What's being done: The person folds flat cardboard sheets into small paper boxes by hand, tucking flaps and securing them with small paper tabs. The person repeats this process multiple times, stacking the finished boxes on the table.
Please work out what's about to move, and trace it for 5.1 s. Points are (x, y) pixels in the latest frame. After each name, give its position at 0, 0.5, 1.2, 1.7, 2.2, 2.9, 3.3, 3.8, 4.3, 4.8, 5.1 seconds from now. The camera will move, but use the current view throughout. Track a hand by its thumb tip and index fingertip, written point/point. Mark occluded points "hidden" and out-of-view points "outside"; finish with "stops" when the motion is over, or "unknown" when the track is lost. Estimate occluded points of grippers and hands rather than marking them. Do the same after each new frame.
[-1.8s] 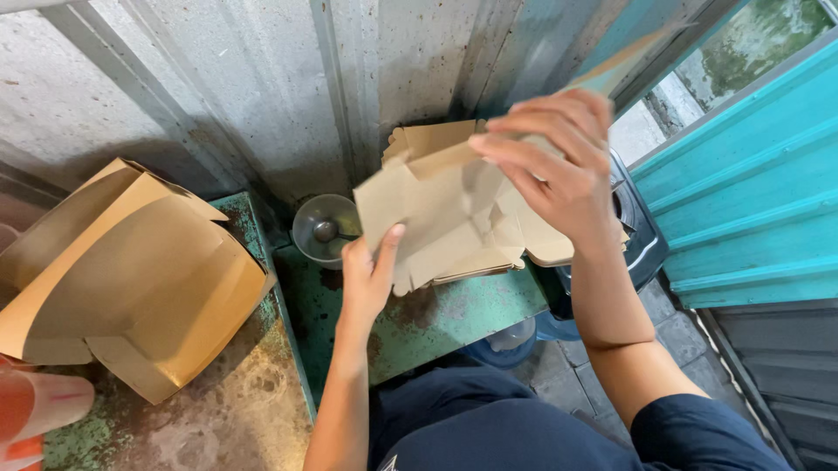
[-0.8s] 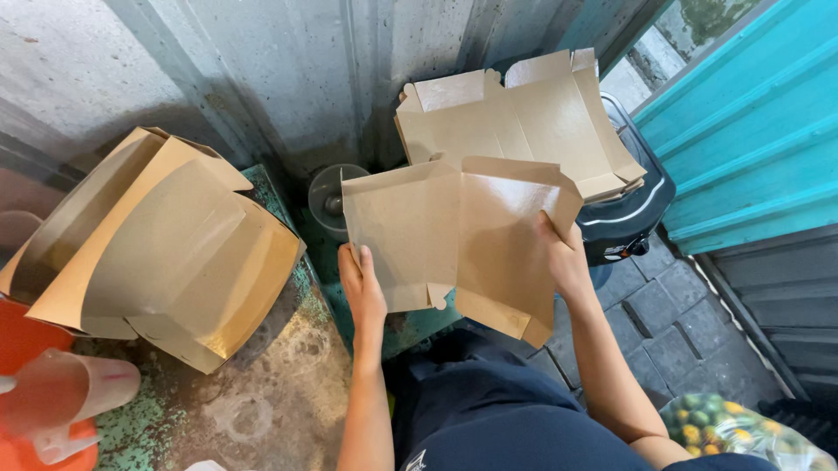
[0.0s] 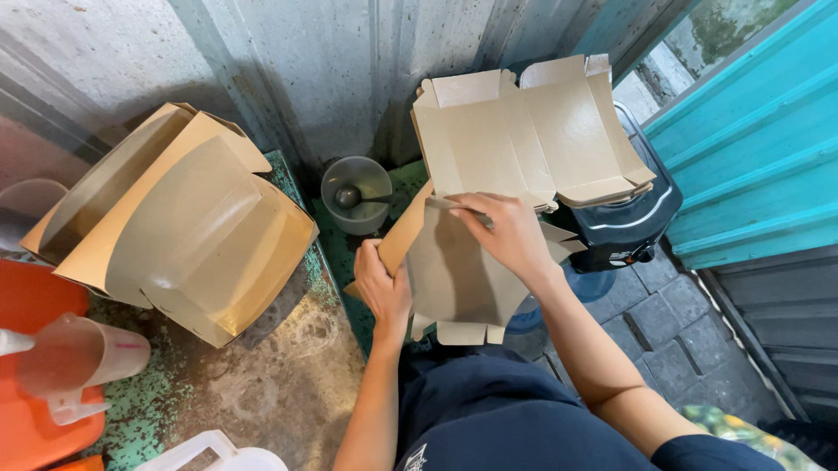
brown cardboard box blank: (465, 268) (453, 250) (438, 262) (448, 269) (452, 266) (452, 264) (453, 265) (453, 264) (438, 263) (444, 256) (444, 253)
left hand: (401, 247)/(385, 250) (414, 251)/(410, 227) (400, 247)/(403, 248) (412, 248)/(410, 247) (414, 244)/(416, 234) (419, 247)/(426, 242) (418, 248)/(420, 248) (422, 250)/(417, 256) (403, 245)/(396, 243) (437, 272)/(437, 261) (441, 268)/(438, 253)
right hand: (456, 215)/(452, 191) (453, 257)/(430, 239) (427, 247)/(416, 234) (409, 223)/(411, 237) (427, 233)/(434, 232) (431, 219)/(437, 214) (431, 230)/(437, 224) (431, 235)/(435, 230) (466, 288)/(461, 275) (474, 268)/(475, 262) (467, 261)/(469, 256)

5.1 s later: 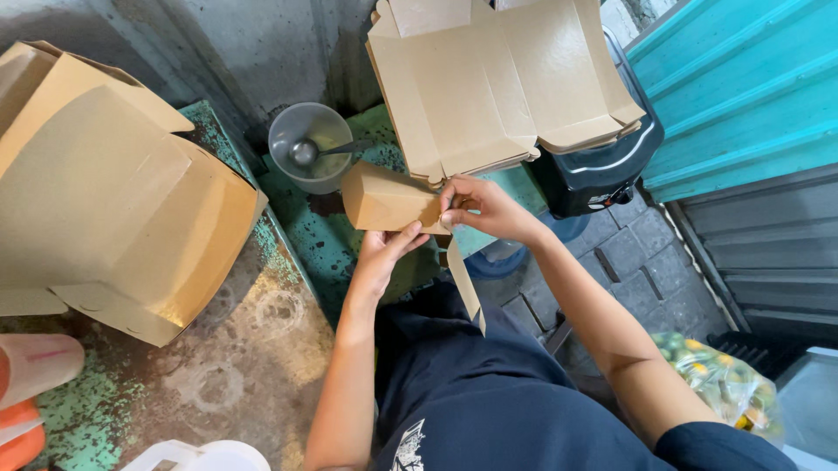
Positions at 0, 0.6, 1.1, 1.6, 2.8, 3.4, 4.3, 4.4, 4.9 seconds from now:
brown cardboard box blank: (416, 209) (415, 214) (418, 216) (414, 213) (444, 277) (435, 272) (425, 284) stops
left hand: (414, 225)/(410, 208) (419, 230)/(414, 213) (428, 236)/(424, 218) (421, 230)/(417, 215) (431, 234)/(427, 237) (420, 225)/(418, 227) (395, 248)/(402, 237) stops
right hand: (442, 218)/(444, 212) (441, 217)/(448, 211) (445, 223)/(450, 217) (440, 226)/(438, 217) (466, 266)/(473, 249) (461, 236)/(465, 240) (480, 269)/(486, 260) (482, 267)/(489, 260) (483, 259)/(489, 254)

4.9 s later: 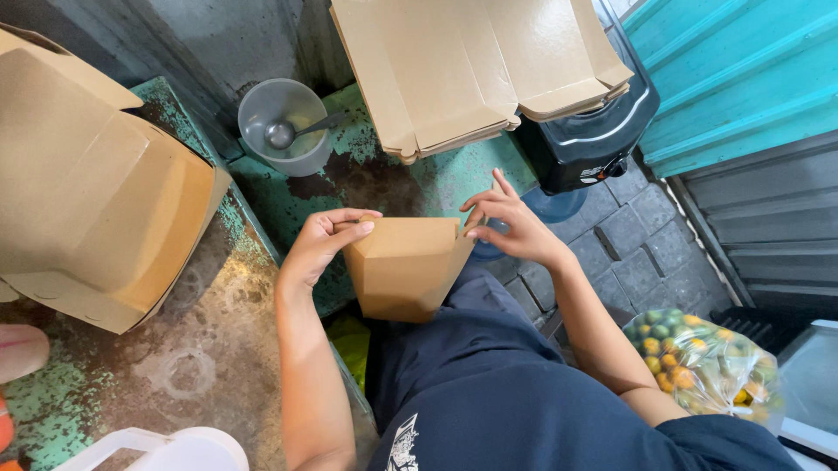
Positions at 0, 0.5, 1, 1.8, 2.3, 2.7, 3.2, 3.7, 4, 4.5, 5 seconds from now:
brown cardboard box blank: (409, 262) (408, 258) (403, 280) (393, 290) (378, 236) (362, 195) (374, 192) (365, 195) stops
left hand: (369, 228)/(377, 216) (362, 220)/(368, 208) (355, 311)/(370, 297) (350, 322)/(338, 314) (383, 273)/(360, 270) (401, 219)/(396, 221) (410, 220)/(410, 218) (409, 216)/(408, 212) (413, 217)/(412, 215) (409, 218)/(403, 222) (407, 224)/(395, 219)
right hand: (467, 236)/(473, 232) (467, 229)/(468, 231) (424, 241)/(424, 235) (394, 246)/(402, 251) (373, 187)/(372, 188) (405, 239)/(409, 222) (413, 242)/(429, 230) (416, 219)/(415, 218) (418, 213)/(424, 217) (416, 217)/(422, 220) (405, 224)/(409, 225)

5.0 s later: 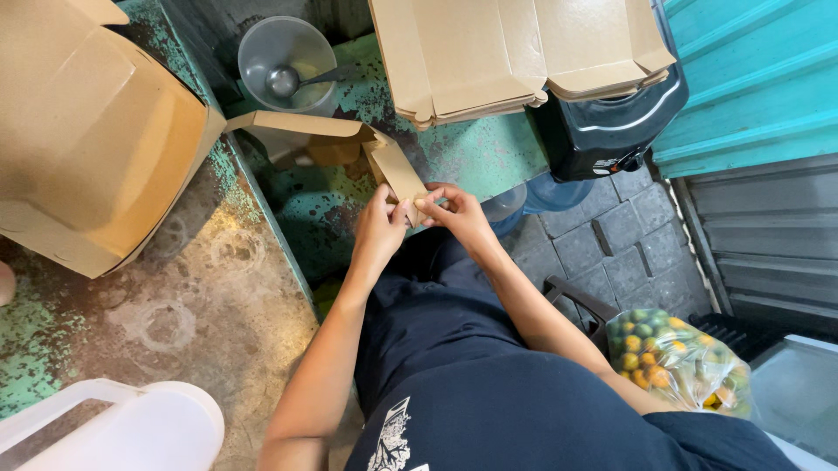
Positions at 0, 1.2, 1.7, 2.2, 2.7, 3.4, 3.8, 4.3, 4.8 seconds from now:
brown cardboard box blank: (367, 154) (370, 165) (375, 176) (379, 178) (379, 175) (383, 176) stops
left hand: (410, 195)/(398, 189) (398, 180)/(387, 181) (401, 188)/(402, 192) (406, 190)/(409, 194) (407, 191)/(407, 193) (411, 191)/(405, 192) (409, 190)/(404, 192) (416, 193)/(409, 196) (420, 195)/(412, 197)
right hand: (409, 194)/(413, 196) (409, 158)/(389, 179) (409, 185)/(407, 192) (415, 187)/(414, 193) (403, 188)/(418, 164) (406, 195)/(422, 174) (421, 185)/(423, 174) (433, 190)/(435, 179) (428, 182)/(452, 175)

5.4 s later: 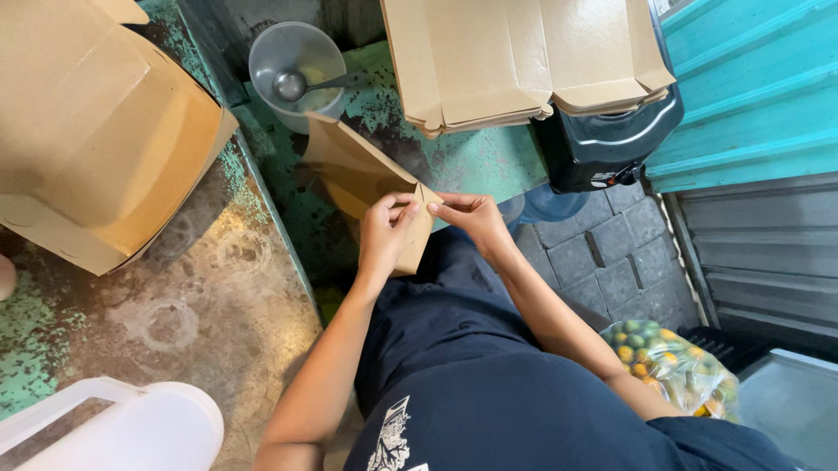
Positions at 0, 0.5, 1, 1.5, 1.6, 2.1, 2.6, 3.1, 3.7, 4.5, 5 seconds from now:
brown cardboard box blank: (384, 183) (392, 183) (395, 182) (393, 177) (393, 177) (426, 195) (421, 186) (425, 185) (413, 192) (408, 196) (410, 198)
left hand: (421, 200)/(417, 196) (429, 206)/(423, 204) (427, 203)/(423, 200) (440, 219)/(434, 208) (433, 206)/(433, 198) (362, 170)/(400, 172) (379, 170)/(390, 169) (404, 182)/(406, 180) (411, 187)/(410, 184) (414, 191)/(412, 186) (417, 190)/(416, 180)
right hand: (423, 200)/(419, 186) (438, 207)/(441, 192) (441, 198)/(441, 185) (418, 178)/(413, 146) (434, 164)/(430, 142) (479, 188)/(451, 163) (455, 198)/(429, 177) (445, 180)/(444, 169) (426, 174)/(428, 166) stops

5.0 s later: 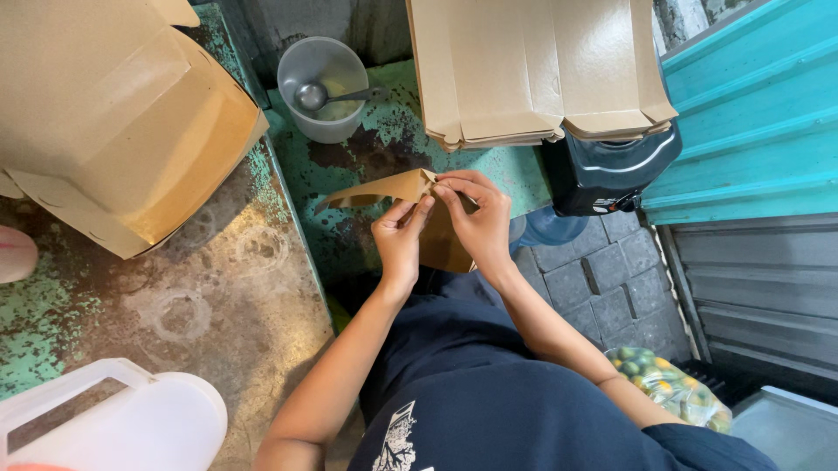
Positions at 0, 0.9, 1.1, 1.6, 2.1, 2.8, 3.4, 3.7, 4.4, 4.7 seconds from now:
brown cardboard box blank: (422, 209) (420, 208) (419, 208) (420, 209) (422, 208) (419, 209) (418, 209) (419, 210) (409, 209) (405, 225)
left hand: (428, 203)/(427, 193) (425, 199)/(423, 206) (426, 197)/(422, 206) (426, 200)/(427, 201) (425, 196)/(426, 185) (418, 194)/(424, 191) (418, 194)/(424, 200) (418, 195)/(423, 198) (420, 199)/(426, 190) (424, 197)/(445, 181)
right hand: (441, 186)/(441, 180) (437, 182)/(439, 178) (438, 179)/(440, 175) (439, 184)/(439, 177) (439, 186)/(438, 177) (437, 193)/(439, 178) (440, 190)/(439, 182) (436, 191)/(436, 183) (431, 203)/(440, 189) (495, 182)/(509, 146)

